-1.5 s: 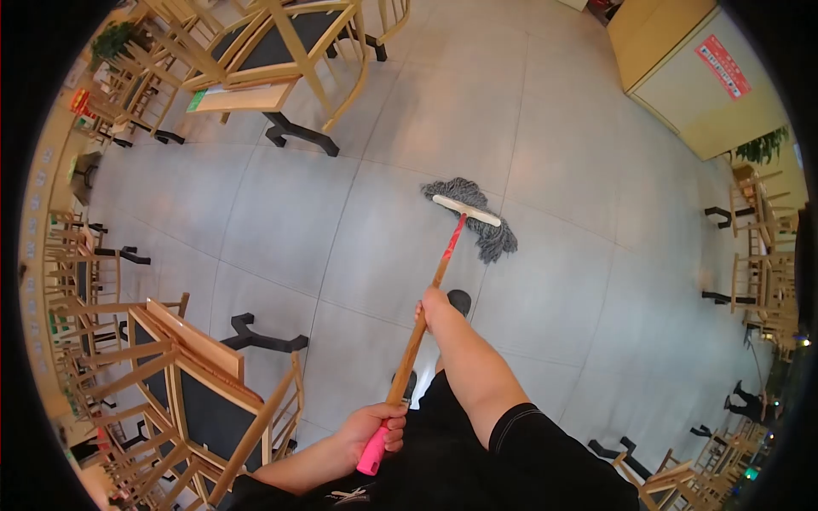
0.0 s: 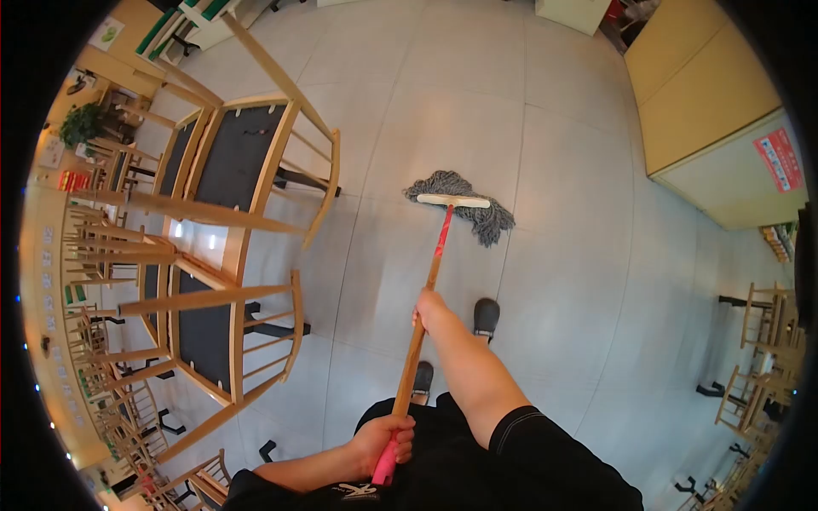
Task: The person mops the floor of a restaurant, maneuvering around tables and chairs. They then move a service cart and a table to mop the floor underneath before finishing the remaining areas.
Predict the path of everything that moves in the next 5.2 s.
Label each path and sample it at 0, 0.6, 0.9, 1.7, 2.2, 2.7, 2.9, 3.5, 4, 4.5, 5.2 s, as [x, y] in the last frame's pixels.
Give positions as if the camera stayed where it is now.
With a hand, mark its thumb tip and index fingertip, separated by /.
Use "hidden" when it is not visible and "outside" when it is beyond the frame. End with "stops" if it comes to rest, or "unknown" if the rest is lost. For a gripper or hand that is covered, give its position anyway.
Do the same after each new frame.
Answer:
string mop with wooden and pink handle: [431, 281] [461, 126] [448, 68] [428, 2] outside [373, 17] [359, 23] [316, 11] outside outside outside
left hand: [413, 421]/[402, 427] [485, 182]/[476, 189] [474, 73]/[465, 73] outside outside outside outside outside outside outside outside
right hand: [424, 289]/[417, 299] [451, 163]/[445, 172] [445, 104]/[441, 113] [431, 35]/[428, 39] [417, 27]/[415, 30] [384, 47]/[388, 52] [375, 49]/[379, 54] [328, 29]/[330, 32] [313, 9]/[314, 13] outside outside

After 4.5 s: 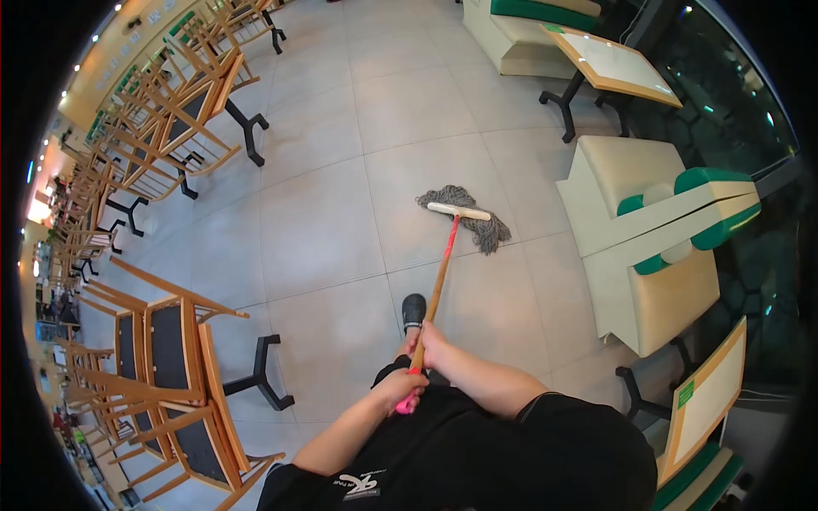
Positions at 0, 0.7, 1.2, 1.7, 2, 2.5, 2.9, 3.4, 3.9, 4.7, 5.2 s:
string mop with wooden and pink handle: [438, 284] [482, 164] [522, 110] [525, 75] [523, 49] [504, 24] [494, 6] outside outside outside outside
left hand: [427, 380]/[422, 381] [487, 238]/[486, 239] [534, 154]/[532, 154] [547, 106]/[547, 106] [550, 71]/[552, 71] [522, 40]/[521, 39] [510, 19]/[509, 18] [488, 2]/[488, 3] outside outside outside
right hand: [425, 319]/[417, 332] [468, 222]/[468, 229] [510, 150]/[511, 156] [524, 109]/[527, 113] [529, 74]/[533, 78] [507, 44]/[510, 44] [498, 21]/[500, 22] [479, 7]/[480, 7] outside outside outside

